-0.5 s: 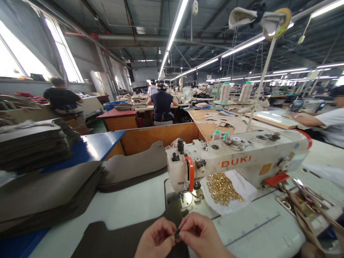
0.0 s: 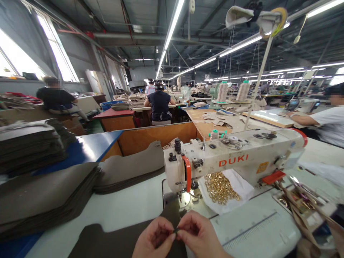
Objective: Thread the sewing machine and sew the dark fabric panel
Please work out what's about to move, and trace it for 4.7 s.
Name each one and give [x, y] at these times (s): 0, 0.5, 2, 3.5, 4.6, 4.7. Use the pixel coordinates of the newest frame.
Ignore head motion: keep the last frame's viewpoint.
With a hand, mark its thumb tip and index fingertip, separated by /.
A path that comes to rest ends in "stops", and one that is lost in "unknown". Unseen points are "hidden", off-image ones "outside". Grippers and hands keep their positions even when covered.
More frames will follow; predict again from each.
dark fabric panel: [128, 246] [128, 246] outside outside outside outside
small dark fabric tab: [175, 233] [180, 236] [183, 215] [180, 215] [183, 213] [184, 213]
right hand: [178, 237]/[179, 232] [186, 240]/[184, 239] [188, 225]/[186, 228] [183, 245]/[179, 231] [184, 250]/[180, 239] [184, 249]/[180, 237]

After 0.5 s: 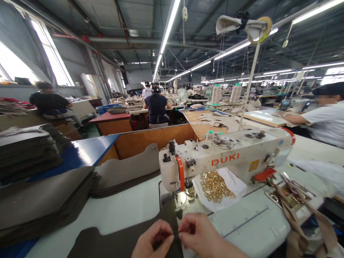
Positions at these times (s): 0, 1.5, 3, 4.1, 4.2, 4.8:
dark fabric panel: [125, 248] outside outside outside outside outside
small dark fabric tab: [176, 235] [179, 215] [176, 215] [179, 213] [180, 212] hidden
left hand: [170, 230]/[171, 232] [172, 217]/[176, 221] [173, 215]/[176, 219] [176, 215]/[177, 218] [175, 214]/[178, 218] [174, 217]/[177, 218]
right hand: [182, 239]/[180, 237] [184, 224]/[182, 228] [180, 244]/[175, 230] [180, 248]/[177, 238] [180, 247]/[177, 236] [178, 235]/[175, 227]

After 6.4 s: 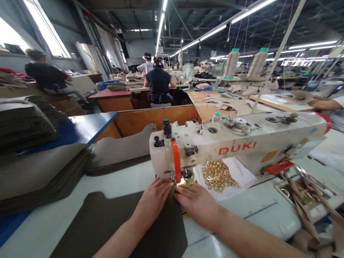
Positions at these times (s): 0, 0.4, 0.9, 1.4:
dark fabric panel: [124, 226] [123, 229] [124, 220] [125, 216]
left hand: [172, 186]/[175, 186] [169, 192]/[175, 186] [167, 193]/[173, 187] [165, 190]/[173, 186]

